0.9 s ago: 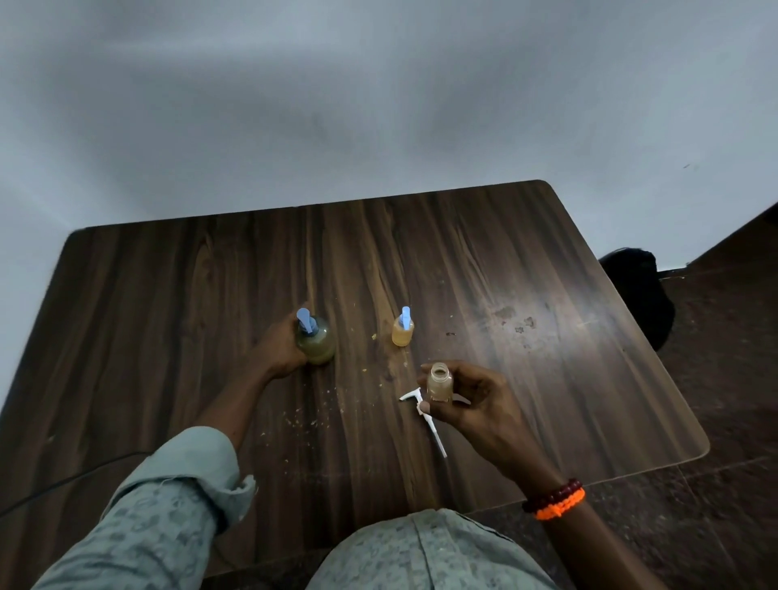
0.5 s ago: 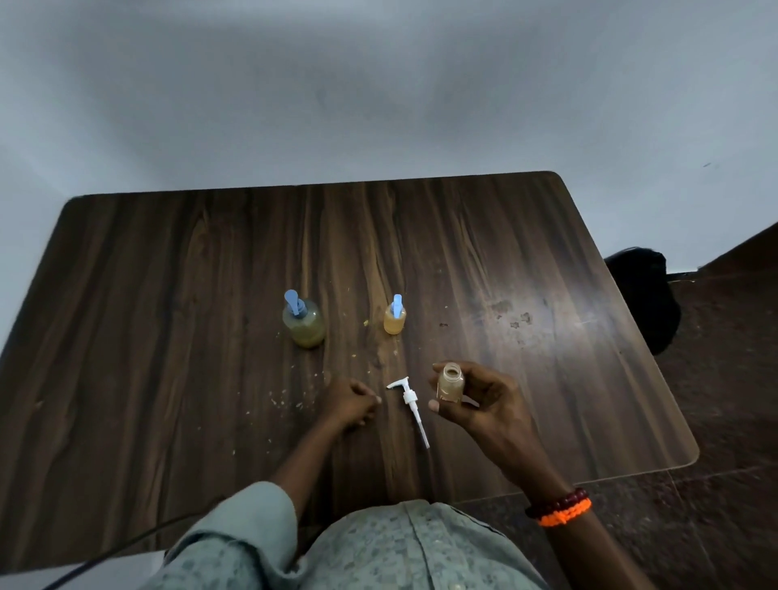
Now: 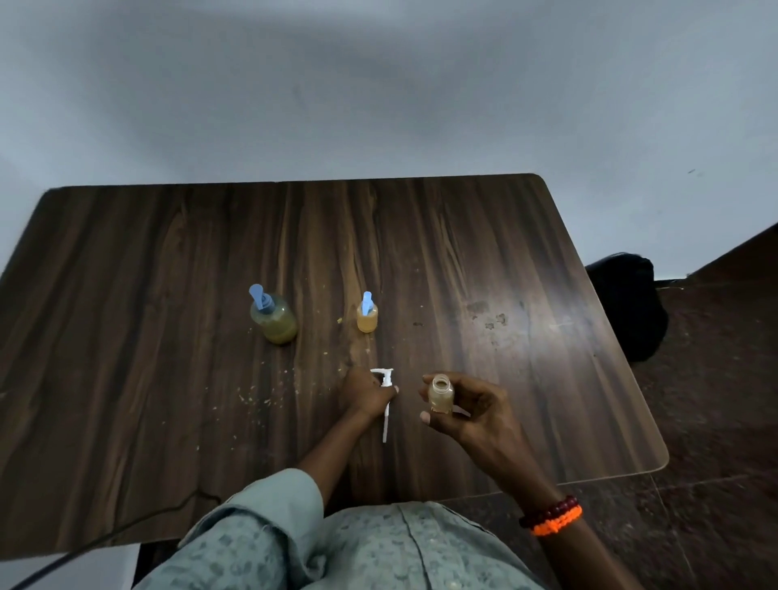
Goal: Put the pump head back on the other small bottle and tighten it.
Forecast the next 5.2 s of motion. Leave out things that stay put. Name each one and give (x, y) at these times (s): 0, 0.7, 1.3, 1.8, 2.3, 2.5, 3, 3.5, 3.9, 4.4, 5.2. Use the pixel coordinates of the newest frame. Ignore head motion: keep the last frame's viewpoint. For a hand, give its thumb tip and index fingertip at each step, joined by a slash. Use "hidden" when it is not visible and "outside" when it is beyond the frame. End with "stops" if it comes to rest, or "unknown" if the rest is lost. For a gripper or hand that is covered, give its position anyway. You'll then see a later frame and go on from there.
white pump head with tube: (387, 387) (413, 342) (438, 359) (418, 362) (420, 359) (420, 356) (419, 356) (430, 352) (425, 350) (425, 351) (428, 331)
small clear bottle: (440, 395) (419, 389) (425, 382) (418, 385) (419, 385) (420, 382) (414, 385) (424, 380) (422, 376) (422, 377) (427, 343)
left hand: (396, 385)/(383, 392) (414, 353)/(401, 332) (437, 378)/(437, 344) (440, 373)/(404, 316) (438, 376)/(393, 308) (435, 370)/(414, 346) (439, 368)/(417, 344) (447, 370)/(423, 338) (437, 366)/(432, 334) (441, 360)/(429, 334) (436, 332)/(440, 319)
right hand: (422, 416)/(426, 380) (405, 409)/(407, 374) (410, 397)/(407, 365) (406, 398)/(401, 367) (404, 398)/(401, 372) (405, 397)/(401, 366) (401, 396)/(398, 370) (408, 387)/(408, 357) (409, 387)/(405, 358) (409, 388)/(405, 358) (426, 343)/(431, 322)

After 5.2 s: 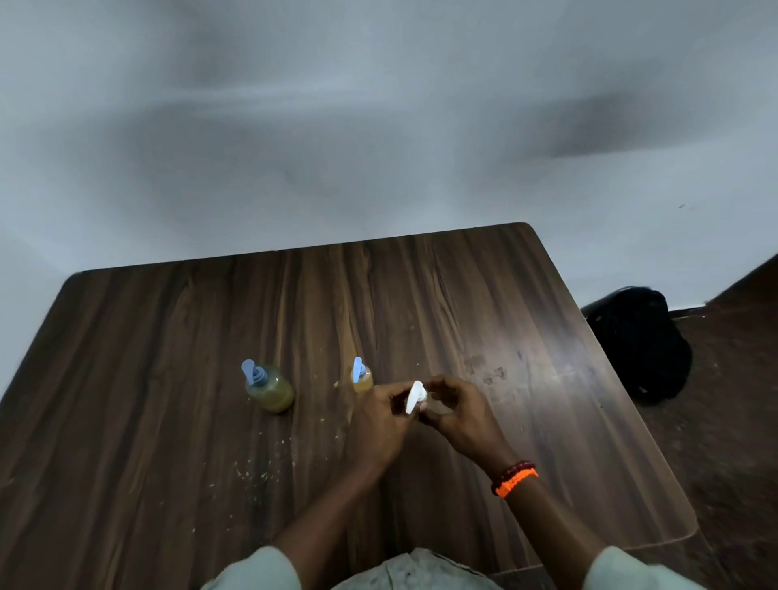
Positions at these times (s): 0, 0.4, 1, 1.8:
white pump head with tube: (417, 397) (414, 372) (408, 366) (410, 361)
small clear bottle: (418, 408) (414, 381) (407, 376) (405, 373)
left hand: (424, 399)/(426, 385) (414, 368)/(418, 369) (407, 358)/(399, 353) (282, 424)/(236, 410)
right hand: (417, 408)/(422, 386) (420, 383)/(411, 369) (412, 379)/(402, 363) (328, 443)/(337, 439)

